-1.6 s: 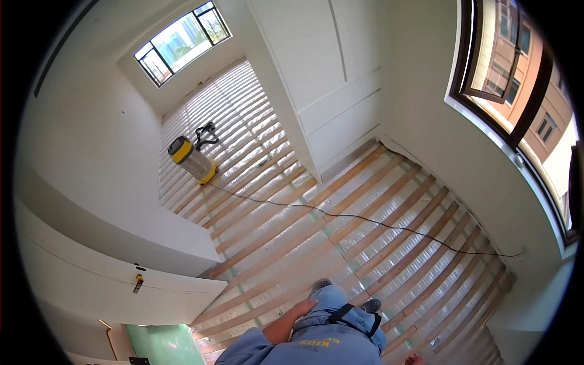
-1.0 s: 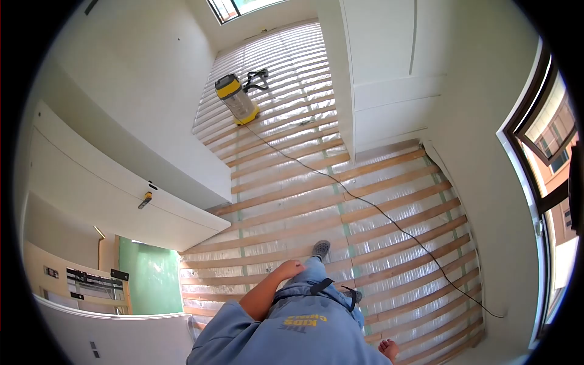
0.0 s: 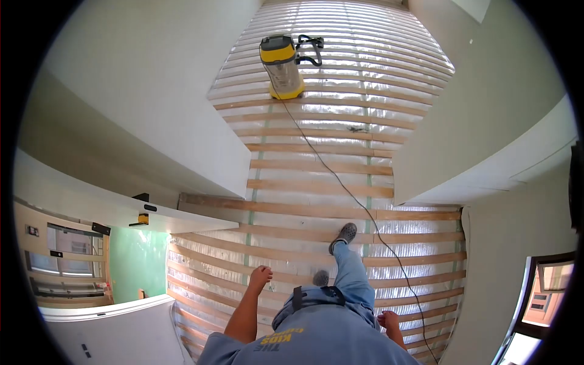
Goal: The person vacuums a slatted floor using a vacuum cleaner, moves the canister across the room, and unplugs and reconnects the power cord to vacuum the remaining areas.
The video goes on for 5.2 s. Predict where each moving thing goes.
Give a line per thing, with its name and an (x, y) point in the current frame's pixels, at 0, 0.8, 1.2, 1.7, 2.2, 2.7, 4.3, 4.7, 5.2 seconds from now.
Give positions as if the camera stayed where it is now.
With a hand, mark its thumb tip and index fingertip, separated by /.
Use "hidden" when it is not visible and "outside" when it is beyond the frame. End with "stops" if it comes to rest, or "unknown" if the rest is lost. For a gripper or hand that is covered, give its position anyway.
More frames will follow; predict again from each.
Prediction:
vacuum wand with floor nozzle and grey hose: (308, 44) (308, 44) (308, 44) (308, 44) (308, 44) (308, 44) hidden (328, 29) (327, 29)
left hand: (269, 269)/(271, 270) (288, 145)/(289, 149) (298, 88)/(298, 92) (306, 44)/(306, 47) (300, 37)/(299, 40) (275, 35)/(270, 40) unknown
right hand: (384, 313)/(382, 312) (397, 110)/(395, 113) (403, 130)/(401, 133) (390, 62)/(389, 65) (368, 26)/(368, 28) (325, 10)/(326, 12) unknown

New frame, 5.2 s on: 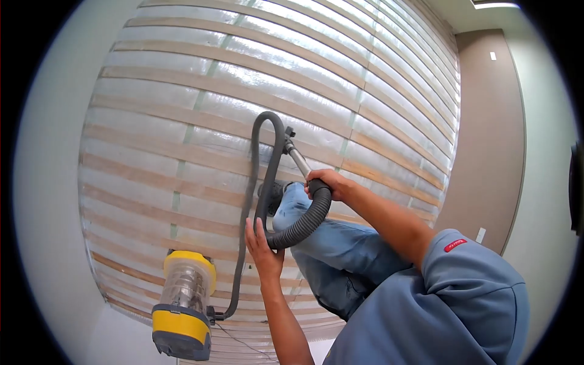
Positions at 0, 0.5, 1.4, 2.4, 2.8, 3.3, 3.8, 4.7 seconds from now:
vacuum wand with floor nozzle and grey hose: (305, 169) (307, 126) (312, 94) (168, 49) (127, 56) (133, 60) (184, 67) (321, 101)
left hand: (282, 244)/(265, 224) (368, 244)/(349, 234) (383, 84)/(370, 98) (217, 91)/(214, 106) (143, 45)/(141, 58) (148, 42)/(147, 56) (209, 74)/(198, 90) (426, 131)/(406, 131)
right hand: (310, 175)/(309, 179) (326, 115)/(321, 124) (325, 75)/(326, 86) (151, 44)/(156, 43) (113, 53)/(117, 53) (124, 58)/(126, 55) (185, 67)/(182, 61) (340, 110)/(340, 109)

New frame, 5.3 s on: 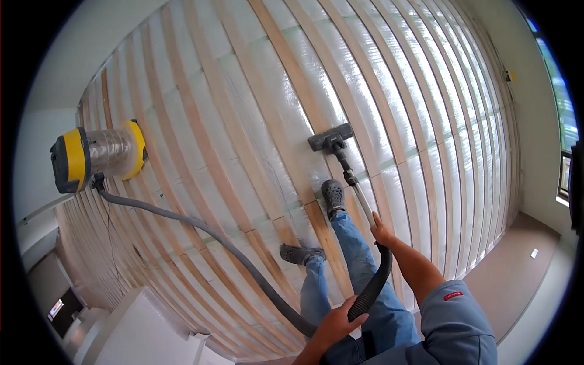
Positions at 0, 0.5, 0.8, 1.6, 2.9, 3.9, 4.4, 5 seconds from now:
vacuum wand with floor nozzle and grey hose: (365, 205) (355, 266) (357, 284) (272, 3) outside outside (205, 15) (264, 93)
left hand: (367, 312)/(356, 295) (332, 359)/(332, 338) outside/(303, 344) (131, 160)/(186, 146) outside outside/(149, 12) (112, 79)/(130, 87) (221, 259)/(214, 232)
right hand: (372, 226)/(375, 212) (374, 272)/(378, 258) (377, 273)/(377, 275) (310, 49)/(317, 42) outside (211, 3)/(218, 3) (226, 43)/(236, 37) (281, 134)/(292, 121)

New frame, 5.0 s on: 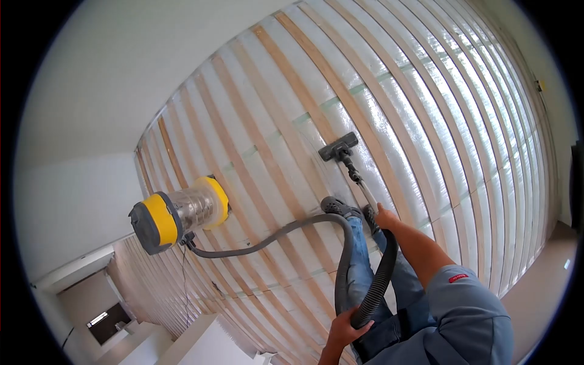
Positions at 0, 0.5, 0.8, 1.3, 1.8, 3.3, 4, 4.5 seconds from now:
vacuum wand with floor nozzle and grey hose: (370, 198) (385, 256) (387, 288) (405, 309) (422, 336) (315, 305) (176, 195) (174, 125)
left hand: (371, 322)/(360, 307) (375, 356)/(369, 343) outside/(374, 364) outside outside outside (121, 259)/(123, 246) (108, 191)/(116, 186)
right hand: (376, 217)/(381, 203) (390, 260)/(392, 247) (391, 288)/(396, 275) (407, 313)/(410, 303) (421, 330)/(422, 324) (362, 254)/(368, 255) (256, 195)/(262, 191) (226, 138)/(228, 142)

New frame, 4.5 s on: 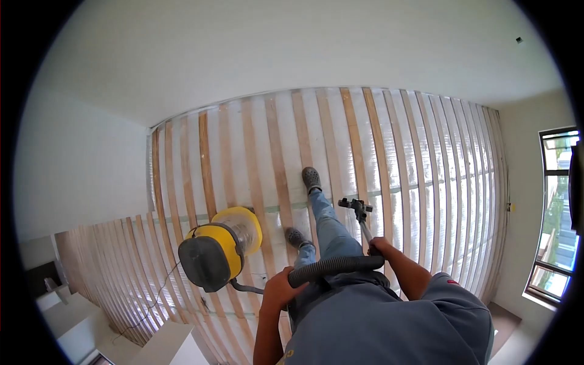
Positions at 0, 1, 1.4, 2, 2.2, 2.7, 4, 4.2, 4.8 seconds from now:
vacuum wand with floor nozzle and grey hose: (368, 235) (332, 109) (337, 124) (350, 197) (351, 224) (359, 280) (340, 356) (340, 362) (338, 364)
left hand: (308, 284)/(294, 270) (331, 165)/(321, 162) (340, 180)/(329, 175) (331, 264)/(322, 252) (334, 292)/(327, 281) (351, 338)/(347, 329) outside outside outside
right hand: (370, 241)/(369, 244) (337, 126)/(341, 124) (339, 145)/(343, 140) (349, 214)/(353, 207) (349, 239)/(353, 232) (356, 288)/(361, 280) (340, 357)/(344, 351) (341, 360)/(343, 359) (339, 357)/(341, 354)

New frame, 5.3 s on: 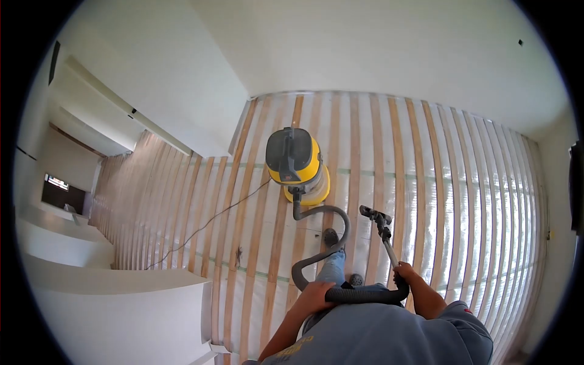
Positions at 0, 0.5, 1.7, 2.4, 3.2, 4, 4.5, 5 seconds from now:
vacuum wand with floor nozzle and grey hose: (391, 255) (398, 230) (376, 103) (383, 142) (384, 208) (372, 299) (364, 325) (371, 323)
left hand: (337, 300)/(334, 283) (307, 170)/(301, 170) (296, 131)/(287, 137) (290, 141)/(280, 147) (294, 138)/(285, 141) (288, 144)/(281, 142) (288, 143)/(281, 141) (293, 145)/(286, 142)
right hand: (393, 270)/(395, 269) (395, 240)/(397, 243) (376, 107)/(380, 106) (382, 150)/(386, 146) (384, 220)/(388, 215) (369, 314)/(376, 306) (359, 339)/(368, 333) (368, 332)/(369, 334)

